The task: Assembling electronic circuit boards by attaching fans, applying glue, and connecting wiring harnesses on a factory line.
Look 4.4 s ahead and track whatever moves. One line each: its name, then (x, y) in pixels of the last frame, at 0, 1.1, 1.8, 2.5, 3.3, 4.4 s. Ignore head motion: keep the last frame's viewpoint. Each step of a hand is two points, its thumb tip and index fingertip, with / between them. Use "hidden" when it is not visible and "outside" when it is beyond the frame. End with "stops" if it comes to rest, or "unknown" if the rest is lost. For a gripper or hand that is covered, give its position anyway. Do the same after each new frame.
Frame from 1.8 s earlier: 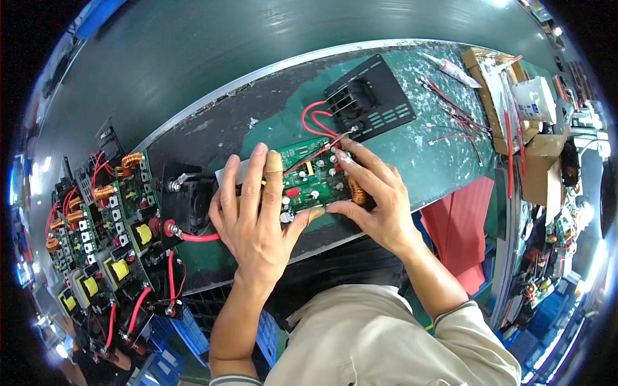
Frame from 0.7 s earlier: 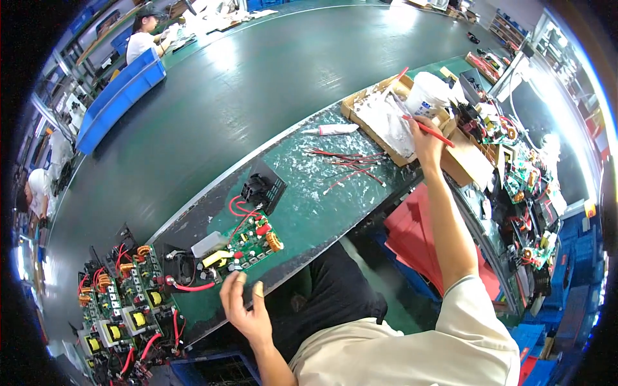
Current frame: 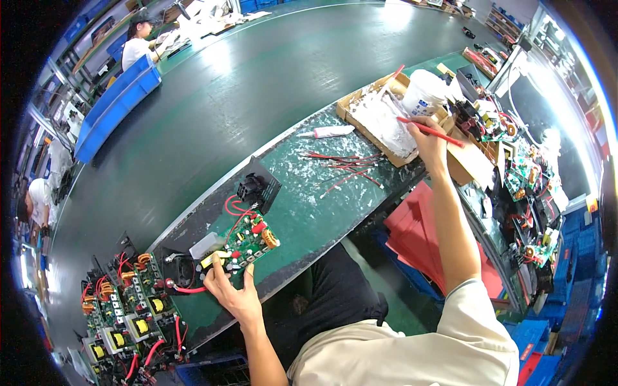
green circuit board assembly with fan and black end panels: (229, 249) (233, 244) (232, 245) (230, 240) (234, 241) (235, 234)
long red applicator stick: (431, 131) (441, 129) (431, 125) (297, 302) (277, 294) (263, 277)
right hand: (410, 123)/(411, 120) (420, 126)/(418, 120) (403, 123)/(402, 114) (291, 263)/(284, 261) (271, 262)/(261, 259) (262, 261)/(250, 257)

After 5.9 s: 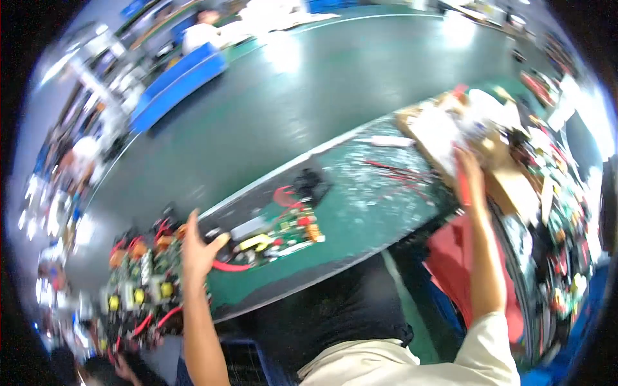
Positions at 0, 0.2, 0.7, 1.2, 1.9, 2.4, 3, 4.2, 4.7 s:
green circuit board assembly with fan and black end panels: (267, 236) (256, 207) (215, 128) (197, 138) (189, 154) (128, 209) stops
green circuit board assembly with fan and black end panels: (116, 286) (116, 286) (116, 286) (116, 286) (116, 286) (116, 286) (116, 286) (100, 268) (172, 243)
left hand: (224, 237)/(196, 210) (207, 184)/(182, 160) (180, 128)/(159, 121) (169, 146)/(146, 133) (169, 162)/(141, 158) (159, 187)/(163, 187) (104, 240)/(88, 229) (105, 281)/(85, 272) (176, 255)/(143, 220)
right hand: (459, 161)/(454, 149) (474, 170)/(465, 152) (436, 176)/(430, 165) (420, 181)/(418, 170) (413, 186)/(412, 174) (216, 265)/(211, 258) (262, 359)/(259, 355) (160, 357)/(158, 357) (225, 339)/(206, 319)

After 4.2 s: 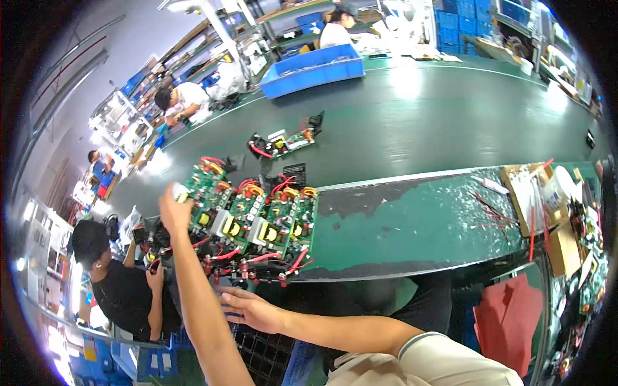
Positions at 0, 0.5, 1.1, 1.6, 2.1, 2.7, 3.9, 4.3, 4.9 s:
green circuit board assembly with fan and black end panels: (195, 189) (338, 188) (386, 240) (377, 245) (377, 241) (391, 234) (388, 238) (388, 234) (384, 225)
left hand: (192, 203)/(172, 186) (325, 201)/(312, 159) (372, 248)/(380, 216) (407, 368)/(423, 345) (315, 245)/(295, 234) (343, 249)/(329, 219) (360, 210)/(357, 207) (365, 214)/(356, 195) (358, 193)/(360, 170)
right hand: (227, 292)/(215, 292) (333, 291)/(314, 270) (464, 240)/(462, 234) (451, 202)/(454, 194) (396, 206)/(392, 189) (366, 203)/(366, 199) (368, 211)/(363, 211) (372, 207)/(367, 208) (411, 199)/(409, 193)

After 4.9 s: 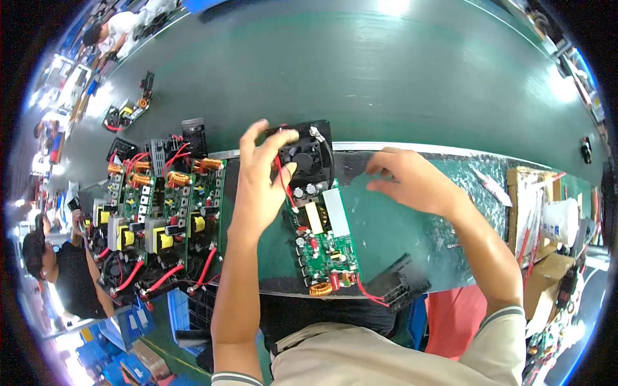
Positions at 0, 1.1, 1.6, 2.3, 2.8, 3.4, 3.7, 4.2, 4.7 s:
left hand: (288, 165)/(291, 132) (309, 166)/(317, 152) (318, 165)/(315, 160) (304, 145)/(299, 112) (303, 156)/(302, 121) (299, 155)/(302, 118) (299, 158)/(303, 120) (305, 191)/(315, 160) (311, 189)/(313, 148)
right hand: (373, 185)/(372, 173) (318, 184)/(321, 182) (332, 159)/(326, 163) (340, 167)/(347, 175) (341, 169)/(336, 175) (340, 175)/(336, 173) (340, 179)/(338, 177) (342, 178)/(336, 174) (341, 186)/(337, 182)

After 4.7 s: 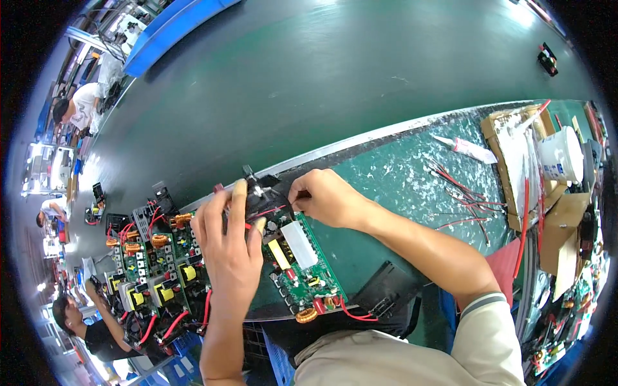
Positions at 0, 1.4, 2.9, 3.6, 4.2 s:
left hand: (259, 222)/(242, 186) (298, 270)/(283, 206) (291, 258)/(279, 211) (281, 252)/(275, 211) (282, 251)/(278, 207)
right hand: (299, 205)/(295, 202) (296, 211)/(294, 206) (293, 212)/(291, 209) (281, 206)/(280, 201) (279, 208)/(282, 198)

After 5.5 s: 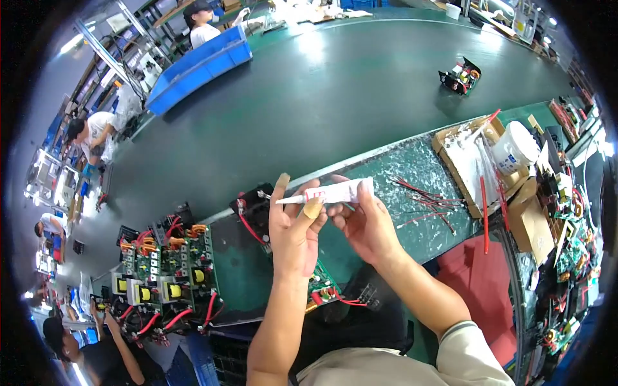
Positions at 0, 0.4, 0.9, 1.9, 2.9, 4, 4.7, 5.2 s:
green circuit board assembly with fan and black end panels: (317, 278) (298, 254) (296, 255) (295, 258) stops
white and pink glue tube: (335, 193) (340, 203) (326, 220) (325, 215) (425, 166) stops
thin red and black wire harness: hidden hidden hidden hidden hidden (456, 139) (447, 139) (425, 182)
left hand: (314, 199)/(283, 176) (290, 245)/(285, 208) (291, 253)/(283, 209) (295, 254)/(284, 209) (255, 206)/(243, 182) (336, 306)/(326, 282) (355, 293)/(353, 278) (420, 192)/(422, 183)
right hand: (364, 183)/(334, 179) (347, 189)/(332, 195) (329, 211)/(322, 213) (331, 212)/(322, 214) (385, 294)/(378, 286) (456, 144)/(455, 144) (446, 152)/(442, 148) (428, 169)/(425, 166)

